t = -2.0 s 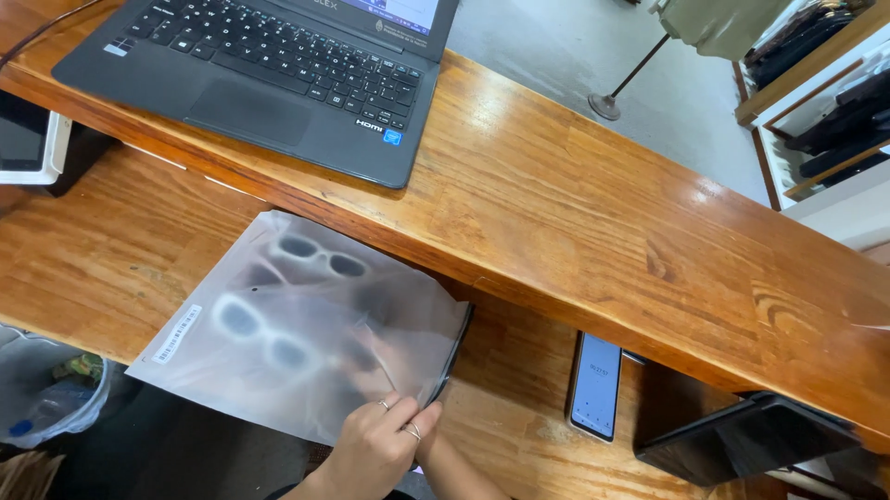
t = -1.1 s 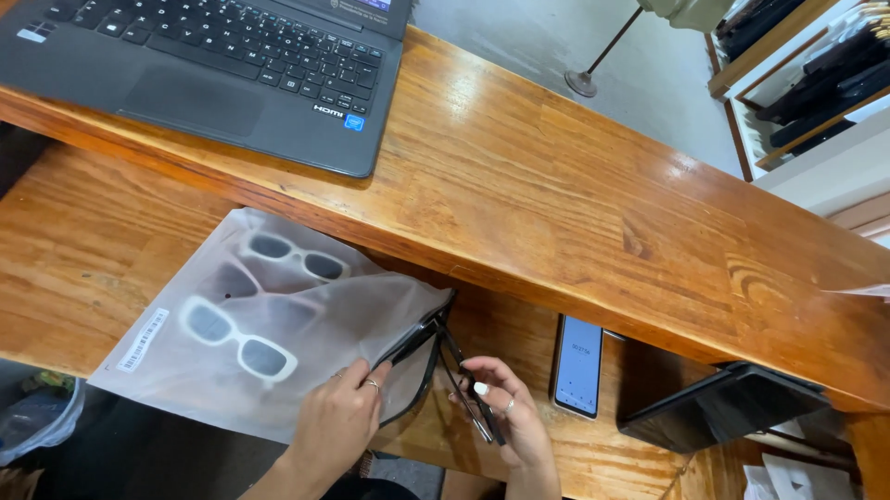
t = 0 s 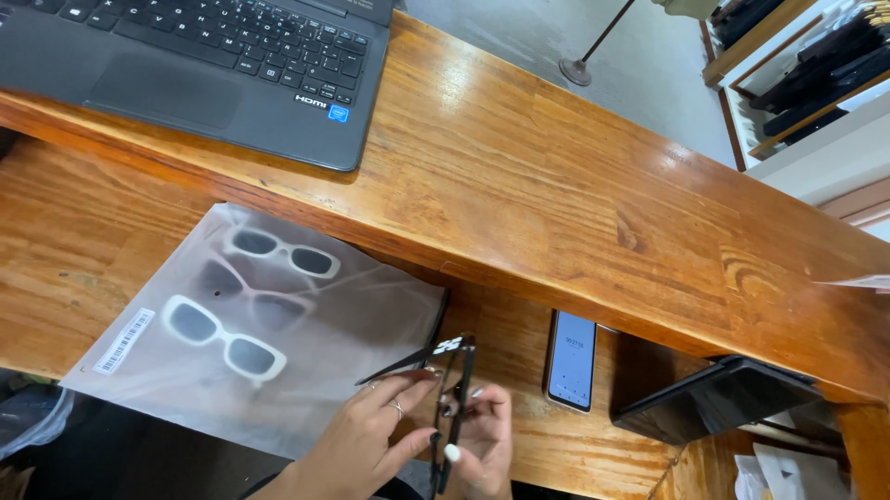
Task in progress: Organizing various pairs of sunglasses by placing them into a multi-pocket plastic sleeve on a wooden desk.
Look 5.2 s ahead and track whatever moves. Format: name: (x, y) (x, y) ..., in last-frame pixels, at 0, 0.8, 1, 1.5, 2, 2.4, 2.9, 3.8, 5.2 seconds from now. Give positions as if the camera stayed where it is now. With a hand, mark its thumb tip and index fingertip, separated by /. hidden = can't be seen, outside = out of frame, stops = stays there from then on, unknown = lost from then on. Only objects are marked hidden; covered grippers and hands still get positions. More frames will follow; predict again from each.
black sunglasses with white logos: (452, 414) (415, 414) (415, 413) (413, 400) (418, 416) (424, 411) (428, 430) (436, 417) (443, 434)
left hand: (431, 432)/(433, 380) (419, 421)/(422, 413) (420, 420)/(421, 411) (418, 433)/(427, 419) (446, 457)/(426, 461) (439, 451)/(424, 458) (436, 472)/(431, 476) (432, 410)/(437, 407) (387, 382)/(394, 371)
right hand: (449, 448)/(474, 399) (461, 461)/(472, 408) (452, 454)/(472, 413) (471, 452)/(483, 416) (461, 473)/(478, 442) (454, 472)/(469, 439) (462, 476)/(466, 455) (489, 452)/(546, 408) (522, 431)/(533, 388)

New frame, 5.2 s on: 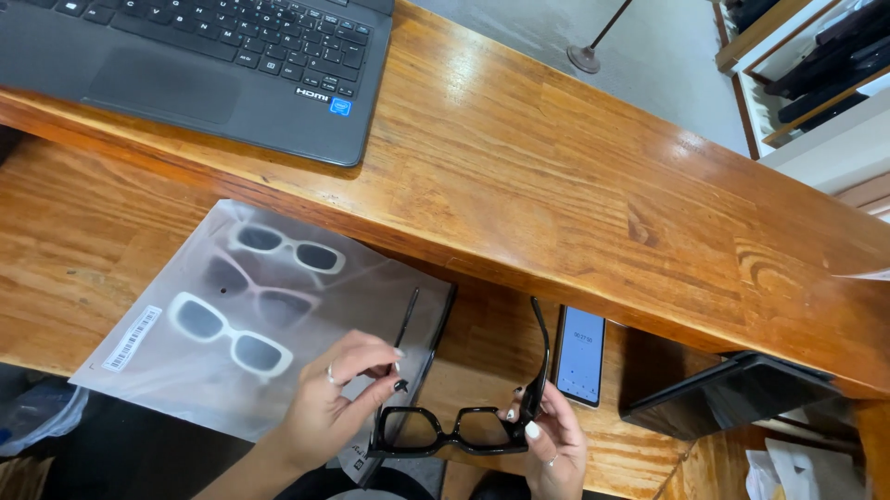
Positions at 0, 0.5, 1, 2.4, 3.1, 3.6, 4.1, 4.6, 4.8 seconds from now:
frosted plastic zip bag: (264, 328) (264, 328) (264, 328) (264, 328) (264, 328) (254, 330) (200, 310) (214, 310) (216, 311)
black sunglasses with white logos: (449, 431) (443, 468) (419, 424) (445, 416) (445, 398) (508, 338) (472, 304) stops
left hand: (392, 379)/(399, 368) (355, 418)/(426, 388) (403, 403)/(424, 358) (410, 426)/(433, 391) (410, 379)/(416, 360) (403, 401)/(406, 351) (337, 363)/(341, 331) (357, 365)/(349, 368) (352, 357)/(353, 358)
right hand: (529, 426)/(540, 383) (504, 417)/(496, 381) (481, 400)/(457, 369) (523, 407)/(504, 377) (518, 402)/(509, 375) (559, 357)/(566, 347) (520, 313)/(524, 304) (462, 339)/(458, 327) (381, 364)/(374, 357)

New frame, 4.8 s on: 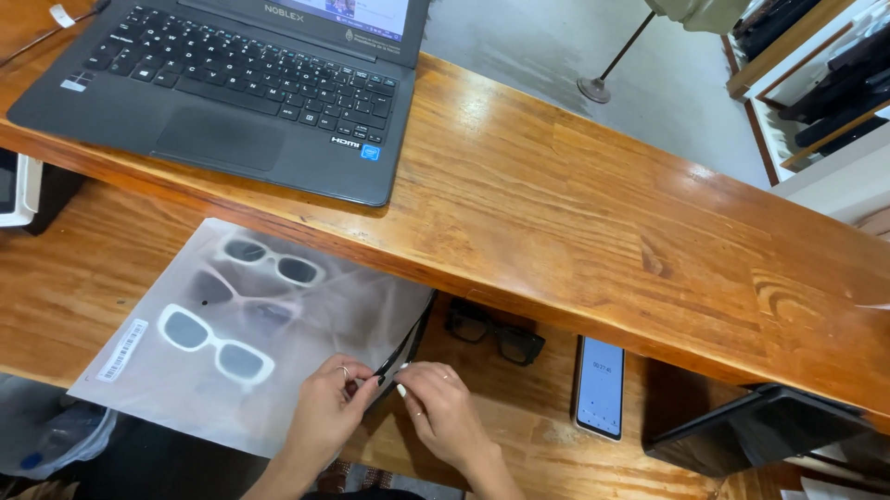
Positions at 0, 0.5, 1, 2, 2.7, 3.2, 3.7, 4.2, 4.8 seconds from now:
white rectangular sunglasses: (214, 346) (214, 346) (254, 351) (489, 432) (488, 420) (488, 422) (478, 414) (471, 416) (462, 416)
left hand: (375, 382)/(376, 384) (403, 389)/(401, 386) (383, 383)/(383, 378) (427, 442)/(444, 386) (430, 432)/(434, 410) (434, 447)/(433, 438) (412, 418)/(423, 398) (408, 409)/(418, 392) (390, 404)/(400, 385)
right hand: (404, 390)/(397, 383) (350, 393)/(356, 396) (327, 406)/(328, 390) (516, 471)/(529, 428) (512, 461)/(513, 439) (495, 451)/(497, 419) (522, 449)/(523, 432) (523, 455)/(531, 433) (523, 453)/(535, 437)

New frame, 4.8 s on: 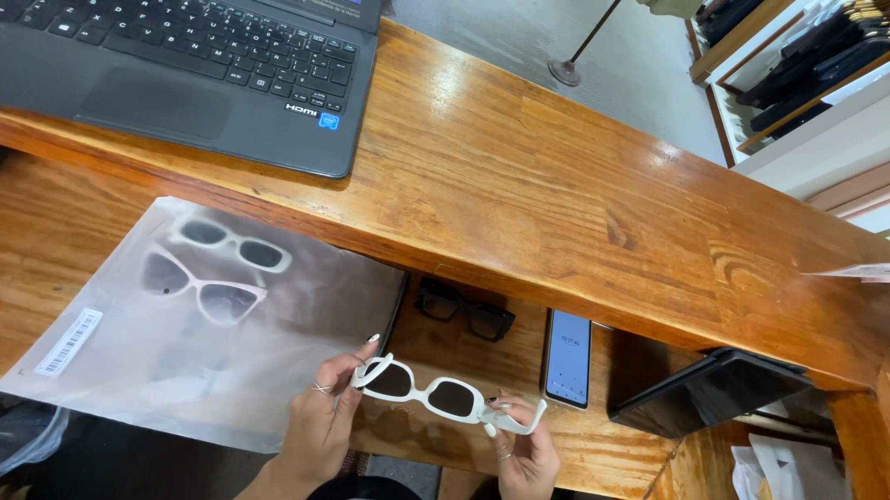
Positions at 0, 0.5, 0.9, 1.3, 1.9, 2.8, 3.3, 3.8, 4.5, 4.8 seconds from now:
white rectangular sunglasses: (420, 390) (426, 406) (422, 421) (412, 447) (421, 423) (440, 392) (465, 366) (454, 351) stops
left hand: (355, 384)/(366, 365) (369, 401)/(385, 386) (358, 419)/(412, 401) (390, 422)/(395, 412) (376, 383)/(391, 369) (389, 382)/(392, 362) (395, 382)/(383, 335) (346, 384)/(339, 391) (332, 372)/(336, 380) (343, 371)/(344, 365)
right hand: (490, 426)/(502, 410) (502, 427)/(522, 395) (479, 434)/(473, 401) (458, 432)/(447, 395) (473, 449)/(436, 403) (488, 394)/(469, 389) (508, 376)/(503, 372) (495, 360)/(503, 351) (480, 380)/(498, 358) (395, 394)/(382, 380)

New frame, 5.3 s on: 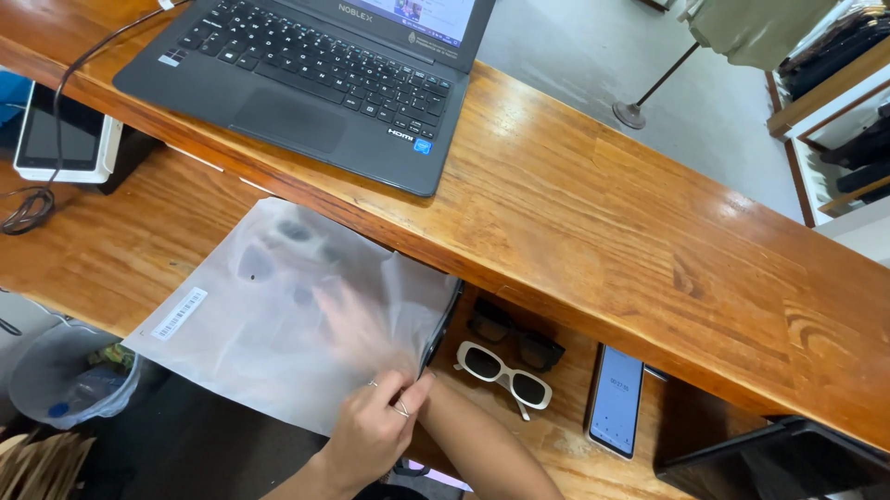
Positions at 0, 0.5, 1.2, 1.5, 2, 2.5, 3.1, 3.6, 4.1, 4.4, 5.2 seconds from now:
pink cat-eye sunglasses: (281, 278) (271, 274) (275, 266) (291, 289) (396, 374) (510, 436) (489, 441) (506, 411) (498, 397) (499, 402) (497, 436)
left hand: (403, 390)/(429, 377) (411, 383)/(419, 377) (420, 386)/(420, 382) (407, 377)/(416, 370) (384, 368)/(399, 357) (424, 368)/(441, 363) (434, 400)/(435, 415) (449, 420)/(454, 417) (442, 409)/(444, 408) (430, 409)/(432, 399) (446, 410)/(462, 389)
right hand: (320, 328)/(311, 289) (329, 323)/(328, 298) (306, 311)/(312, 275) (346, 325)/(346, 326) (439, 389)/(449, 395) (586, 490)/(599, 485) (555, 496)/outside (562, 461)/(572, 443) (565, 453)/(568, 442) (564, 457)/(565, 449) (570, 474)/(587, 461)

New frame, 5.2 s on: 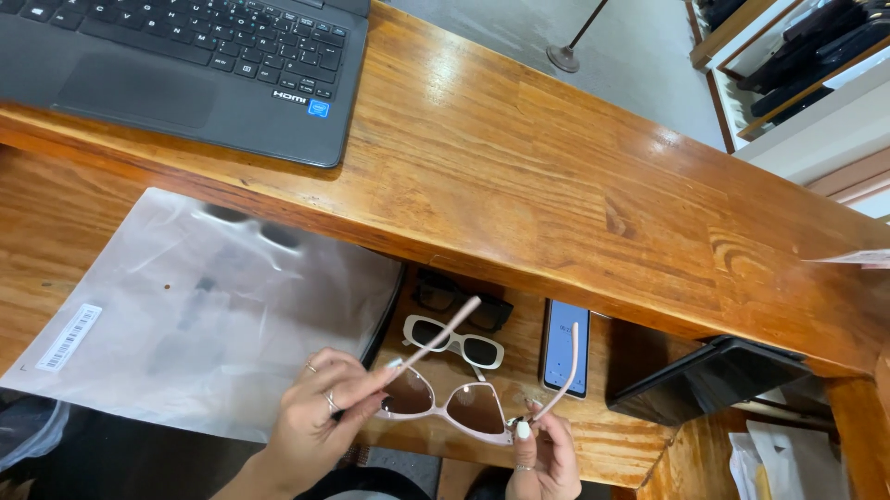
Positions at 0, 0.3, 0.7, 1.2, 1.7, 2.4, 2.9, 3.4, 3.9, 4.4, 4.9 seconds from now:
pink cat-eye sunglasses: (441, 407) (436, 409) (434, 431) (468, 476) (435, 423) (443, 414) (428, 402) (428, 397) (333, 451) stops
white rectangular sunglasses: (253, 225) (253, 225) (253, 225) (253, 225) (253, 225) (253, 225) (253, 225) (253, 225) (253, 225) (248, 232) (264, 277)
left hand: (382, 392)/(394, 368) (392, 410)/(423, 409) (392, 457)/(404, 426) (381, 475)/(406, 406) (386, 438)/(396, 425) (403, 390)/(398, 362) (385, 411)/(401, 371) (379, 389)/(374, 350) (335, 362)/(335, 354) (328, 380)/(362, 373) (339, 365)/(341, 352)
right hand: (522, 425)/(536, 410) (518, 435)/(518, 417) (494, 437)/(486, 417) (518, 403)/(514, 379) (513, 411)/(508, 385) (490, 416)/(490, 406) (464, 401)/(465, 390) (479, 406)/(495, 388) (381, 376)/(363, 360) (296, 276)/(292, 258) (289, 294)/(285, 263)

